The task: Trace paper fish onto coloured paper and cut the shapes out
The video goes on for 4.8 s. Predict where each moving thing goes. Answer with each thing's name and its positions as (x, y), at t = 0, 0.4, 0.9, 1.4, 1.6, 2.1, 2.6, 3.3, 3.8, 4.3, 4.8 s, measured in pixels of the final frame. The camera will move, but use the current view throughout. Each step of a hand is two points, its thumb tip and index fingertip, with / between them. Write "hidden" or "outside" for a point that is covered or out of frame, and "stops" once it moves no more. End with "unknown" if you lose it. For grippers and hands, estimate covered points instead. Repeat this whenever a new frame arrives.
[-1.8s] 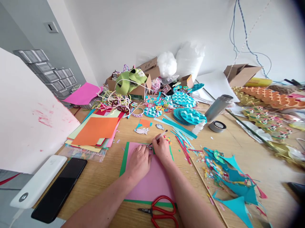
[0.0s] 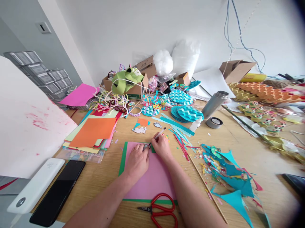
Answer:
white pen with black tip: (158, 136) (158, 136) (158, 137) (161, 140) (162, 139) (162, 140) (161, 142) (161, 143) stops
right hand: (153, 139)/(153, 140) (154, 139)/(154, 141) (153, 142)/(154, 142) (155, 143)/(156, 144) (156, 143)/(157, 144) (156, 143)/(157, 145) (155, 143)/(157, 145) (155, 145)/(157, 146) (155, 145)/(157, 147) (154, 146)/(156, 147) (153, 146)/(154, 148)

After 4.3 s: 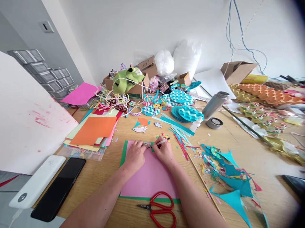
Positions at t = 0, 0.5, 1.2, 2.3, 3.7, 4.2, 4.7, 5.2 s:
left hand: (142, 150)/(150, 147) (142, 149)/(150, 147) (142, 149)/(149, 146) (143, 152)/(149, 148) (141, 151)/(149, 148) (141, 151)/(149, 148) (142, 150)/(149, 148) (138, 148)/(147, 142)
right hand: (154, 145)/(156, 146) (153, 145)/(154, 147) (152, 145)/(153, 147) (156, 144)/(157, 146) (152, 145)/(153, 147) (152, 146)/(153, 148) (154, 144)/(155, 146) (148, 146)/(147, 148)

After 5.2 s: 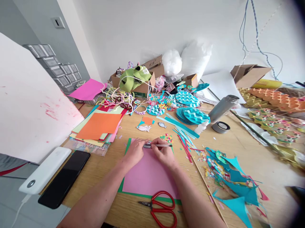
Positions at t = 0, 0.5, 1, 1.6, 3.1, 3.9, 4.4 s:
white pen with black tip: (159, 145) (152, 147) (151, 148) (152, 149) (154, 147) (156, 146) (157, 146)
left hand: (141, 146)/(150, 141) (138, 146)/(149, 140) (139, 146)/(150, 142) (141, 146)/(151, 143) (144, 144)/(150, 143) (143, 145)/(149, 147) (143, 146)/(149, 147)
right hand: (152, 145)/(151, 146) (148, 147)/(145, 148) (148, 148)/(145, 148) (149, 148)/(147, 151) (150, 146)/(149, 150) (151, 146)/(152, 150) (153, 146)/(153, 149)

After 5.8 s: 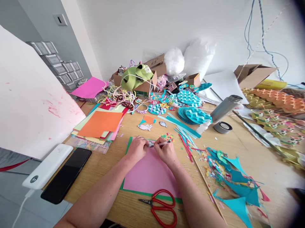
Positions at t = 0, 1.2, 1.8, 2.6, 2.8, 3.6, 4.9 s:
white pen with black tip: (160, 144) (163, 142) (165, 142) (149, 129) (148, 131) stops
left hand: (144, 146)/(150, 147) (149, 145)/(150, 147) (149, 145)/(150, 148) (156, 155)/(150, 146) (154, 154)/(151, 146) stops
right hand: (155, 144)/(157, 148) (159, 144)/(158, 147) (161, 143)/(159, 146) (145, 130)/(146, 132) (144, 131)/(146, 135) (145, 133)/(146, 138) (143, 134)/(144, 137)

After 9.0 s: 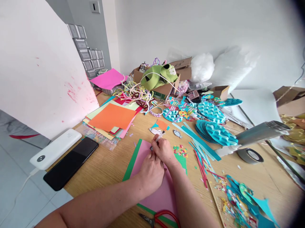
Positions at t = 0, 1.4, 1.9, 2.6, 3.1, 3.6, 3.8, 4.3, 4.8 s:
white pen with black tip: (157, 139) (157, 139) (157, 138) (162, 138) (171, 136) (193, 157) (202, 166) (194, 165) (182, 161)
left hand: (163, 165)/(162, 158) (163, 168)/(160, 166) (163, 168)/(161, 166) (166, 169)/(161, 164) (163, 169)/(161, 158) (164, 168)/(160, 157) stops
right hand: (153, 141)/(154, 146) (153, 142)/(153, 145) (154, 143)/(155, 147) (156, 140)/(157, 145) (160, 136)/(161, 142) unknown

